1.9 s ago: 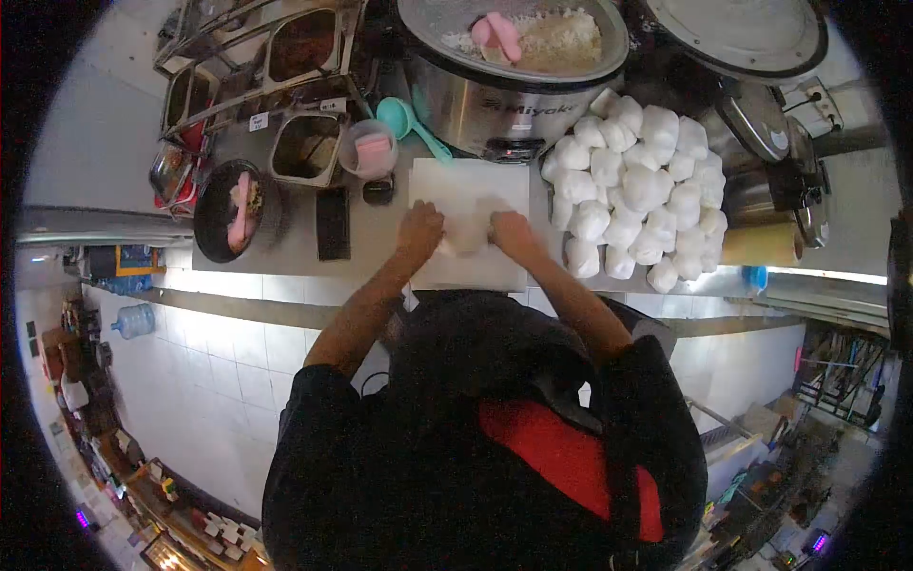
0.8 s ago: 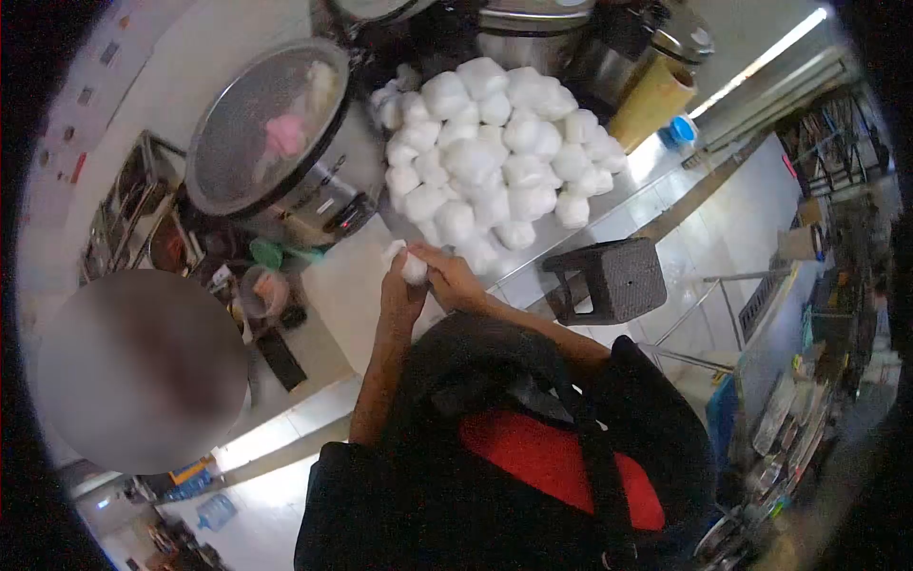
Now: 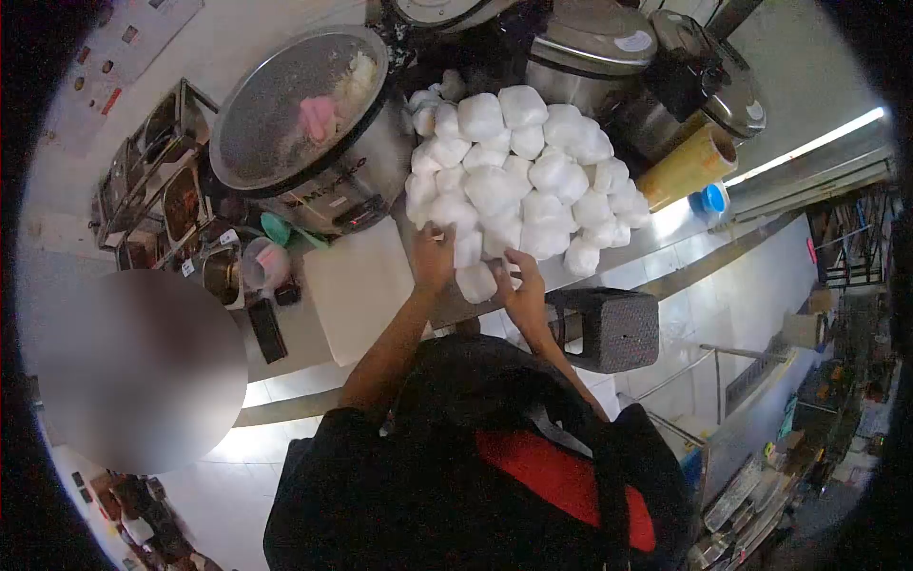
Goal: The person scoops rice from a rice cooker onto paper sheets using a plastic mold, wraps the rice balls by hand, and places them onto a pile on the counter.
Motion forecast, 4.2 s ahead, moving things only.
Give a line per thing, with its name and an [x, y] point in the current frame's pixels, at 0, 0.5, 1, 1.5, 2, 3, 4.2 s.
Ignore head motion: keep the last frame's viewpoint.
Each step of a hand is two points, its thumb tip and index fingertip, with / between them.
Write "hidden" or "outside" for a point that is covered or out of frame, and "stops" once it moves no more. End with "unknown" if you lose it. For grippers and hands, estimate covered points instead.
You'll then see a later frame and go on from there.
pink plastic rice scoop: [317, 117] [317, 117] [309, 118] [321, 78] [329, 152] [269, 92] [225, 153]
white rice paddle: hidden hidden [327, 138] [327, 138] [327, 138] hidden [331, 84]
left hand: [453, 227]/[438, 225] [455, 248]/[450, 236] [283, 224]/[285, 219] [208, 165]/[195, 163] [208, 169]/[193, 163] [253, 109]/[268, 114] [203, 183]/[209, 203]
right hand: [501, 270]/[509, 250] [419, 178]/[413, 160] [327, 116]/[329, 104] [339, 75]/[337, 58] [346, 137]/[349, 131] [282, 124]/[280, 119] [329, 80]/[327, 73]

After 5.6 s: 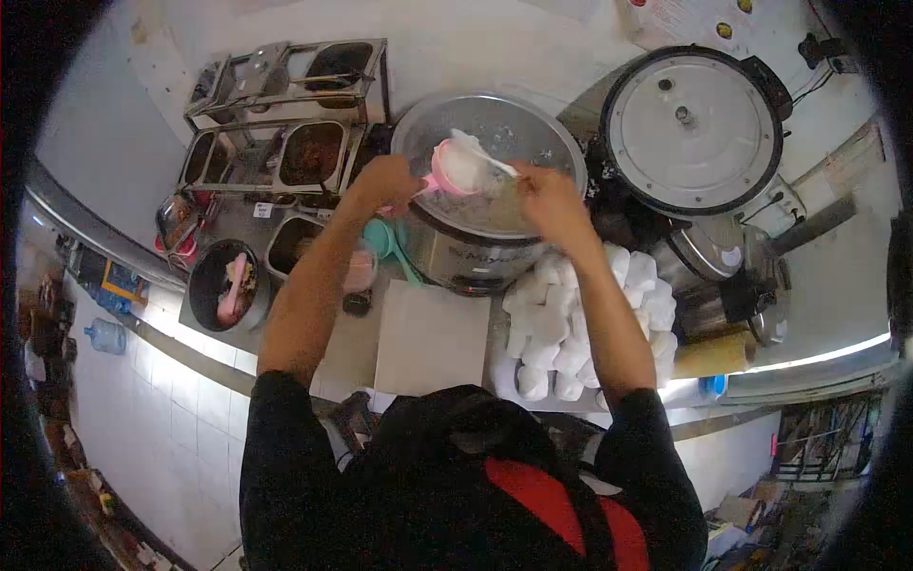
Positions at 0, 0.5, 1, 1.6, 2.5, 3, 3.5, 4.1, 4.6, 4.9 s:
pink plastic rice scoop: [452, 170] [446, 168] [449, 163] [469, 321] [481, 160] [458, 166] stops
white rice paddle: [476, 150] [474, 165] [496, 162] [479, 198] stops
left hand: [422, 187]/[402, 195] [426, 192]/[404, 209] [431, 198]/[412, 223] [464, 366]/[463, 382] [401, 393]/[407, 378] [406, 387]/[404, 385] [405, 380]/[405, 378] stops
right hand: [515, 187]/[506, 171] [505, 202]/[495, 177] [525, 183]/[523, 176] [491, 315]/[465, 316] [457, 182]/[485, 148] [619, 547]/[540, 414] [678, 526]/[614, 441] outside [453, 395]/[460, 390] [454, 384]/[457, 383]

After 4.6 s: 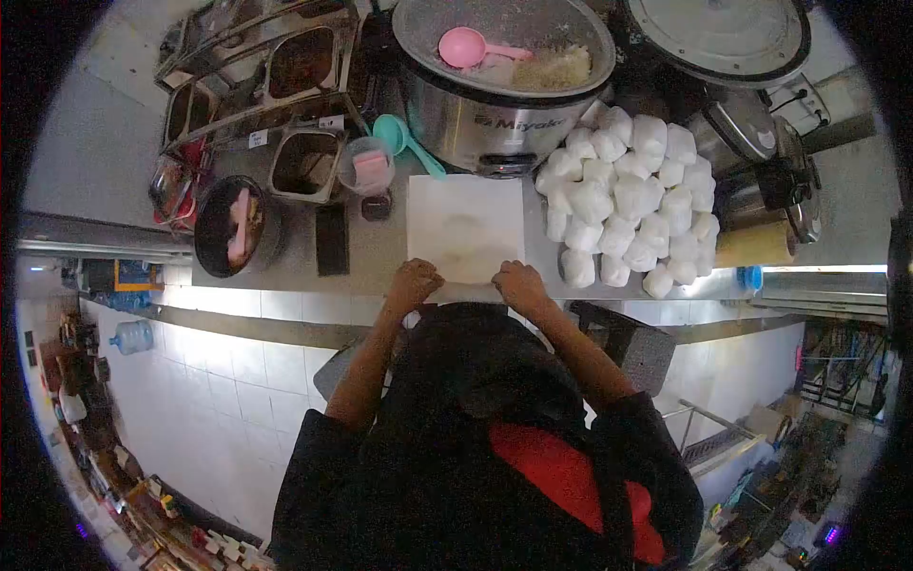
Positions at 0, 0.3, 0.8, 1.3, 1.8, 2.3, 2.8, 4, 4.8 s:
white paper rice wrapper: [465, 233] [464, 235] [465, 239] [465, 239] [468, 246] [458, 251] [450, 227] [460, 255] [464, 262]
left hand: [443, 283]/[437, 281] [440, 280]/[435, 278] [442, 283]/[439, 279] [438, 274]/[435, 270] [423, 255]/[420, 255] [446, 259]/[435, 249] [481, 306]/[473, 278] [442, 245]/[445, 223] [439, 283]/[441, 268]
right hand: [496, 289]/[502, 283] [496, 276]/[498, 274] [502, 287]/[513, 277] [506, 277]/[502, 266] [514, 251]/[515, 257] [473, 250]/[485, 220] [469, 222]/[471, 195] [481, 262]/[475, 247] [501, 276]/[497, 261]

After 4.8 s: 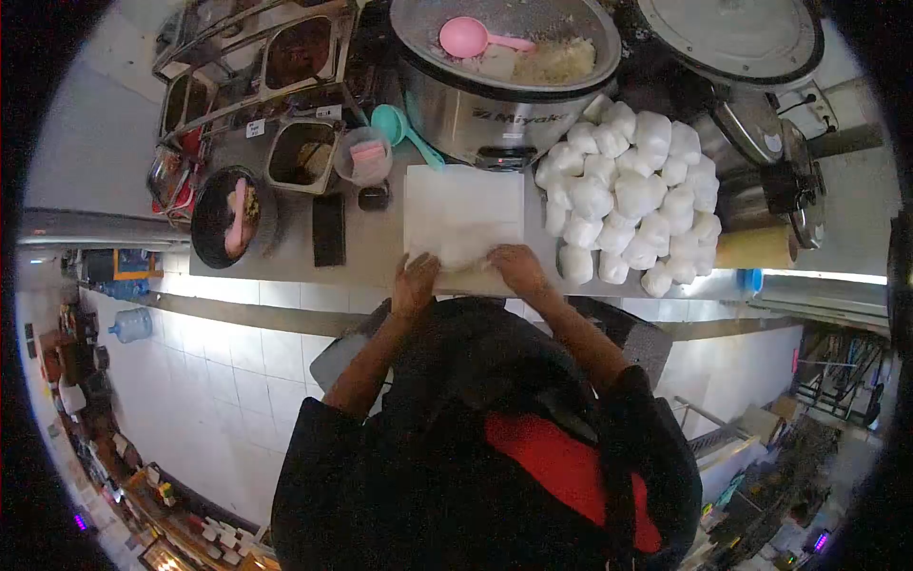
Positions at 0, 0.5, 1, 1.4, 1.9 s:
white paper rice wrapper: [461, 256] [459, 253] [460, 253] [522, 263] [654, 170]
left hand: [436, 275]/[437, 260] [433, 251]/[432, 243] [454, 250]/[451, 244] [534, 252]/[537, 241] [666, 187]/[654, 164]
right hand: [498, 270]/[494, 254] [488, 252]/[488, 245] [479, 258]/[476, 249] [536, 265]/[533, 247] [635, 273]/[654, 260]

